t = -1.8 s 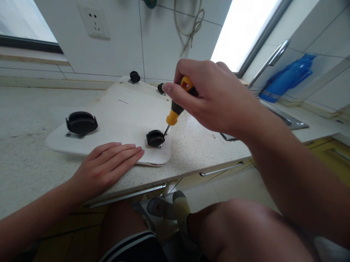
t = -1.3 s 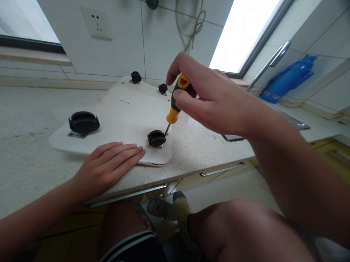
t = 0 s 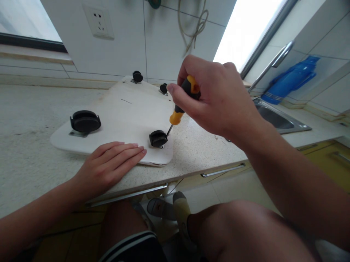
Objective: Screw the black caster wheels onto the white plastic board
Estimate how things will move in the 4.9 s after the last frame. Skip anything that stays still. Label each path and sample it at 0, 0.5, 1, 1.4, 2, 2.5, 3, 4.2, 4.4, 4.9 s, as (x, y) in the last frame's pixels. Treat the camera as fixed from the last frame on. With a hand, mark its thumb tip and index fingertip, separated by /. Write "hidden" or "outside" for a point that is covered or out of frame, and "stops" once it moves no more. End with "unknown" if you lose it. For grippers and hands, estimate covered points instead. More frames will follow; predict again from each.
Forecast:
right hand: (169, 84)/(182, 91) (171, 81)/(183, 90) (173, 81)/(183, 90) (170, 82)/(182, 89) (175, 85)/(180, 91) (179, 92)/(176, 90) (175, 86)/(182, 91) (176, 85)/(184, 91) (177, 92)/(179, 93) (172, 84)/(187, 98)

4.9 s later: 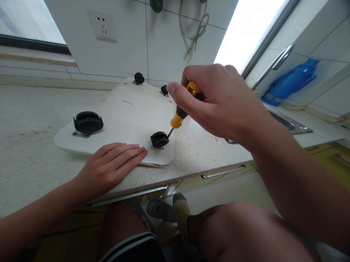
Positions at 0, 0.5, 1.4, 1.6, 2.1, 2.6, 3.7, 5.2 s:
yellow and black screwdriver: (182, 113) (183, 112) (181, 112) (181, 112) (181, 112) (182, 112) (184, 111) (195, 91)
right hand: (174, 86)/(188, 100) (178, 86)/(186, 98) (174, 87)/(183, 98) (173, 87)/(187, 100) (175, 86)/(190, 100) (175, 86)/(190, 100) (179, 85)/(191, 99) (201, 56)/(218, 78)

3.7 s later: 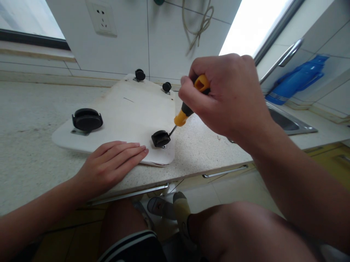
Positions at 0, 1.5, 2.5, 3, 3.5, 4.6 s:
yellow and black screwdriver: (187, 108) (199, 87) hidden hidden (232, 92) (215, 91)
black caster wheel: (161, 138) (161, 138) (161, 138) (161, 138) (161, 138) (144, 150)
small dark screw: hidden (163, 120) hidden hidden hidden outside
left hand: (133, 159)/(146, 153) (131, 158)/(148, 153) (20, 72)/(60, 115) (13, 134)/(2, 132) (3, 83)/(7, 83) (140, 157)/(154, 143)
right hand: (182, 81)/(195, 96) (207, 48)/(225, 72) unknown

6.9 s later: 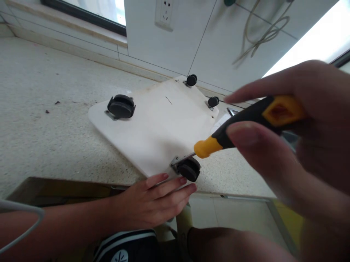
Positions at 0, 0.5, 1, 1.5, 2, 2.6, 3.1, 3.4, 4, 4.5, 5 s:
yellow and black screwdriver: (232, 131) (231, 133) (230, 135) (228, 132) (233, 130) (223, 124) (232, 128) (231, 126) (226, 122) (224, 123) hidden

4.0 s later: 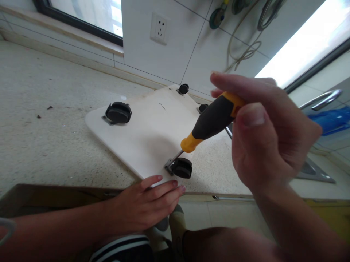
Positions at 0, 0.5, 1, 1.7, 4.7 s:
yellow and black screwdriver: (205, 127) (205, 127) (203, 131) (209, 140) (294, 119)
black caster wheel: (182, 168) (182, 168) (182, 168) (182, 168) (191, 171)
left hand: (165, 207)/(176, 199) (165, 207)/(177, 199) (165, 206)/(177, 199) (165, 207)/(177, 200) (177, 181)/(187, 162)
right hand: (233, 110)/(225, 77) (226, 108)/(221, 65) (220, 116)/(200, 78) (211, 125)/(211, 125) outside/(341, 66)

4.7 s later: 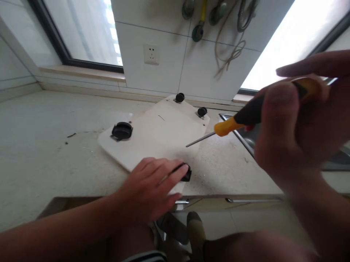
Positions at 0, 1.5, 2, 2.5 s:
yellow and black screwdriver: (249, 115) (194, 126) (185, 128) (190, 129)
left hand: (175, 183)/(183, 165) (167, 207)/(181, 192) stops
right hand: (278, 87)/(267, 70) (192, 107)/(198, 114) (193, 107)/(189, 106) (188, 117)/(179, 112)

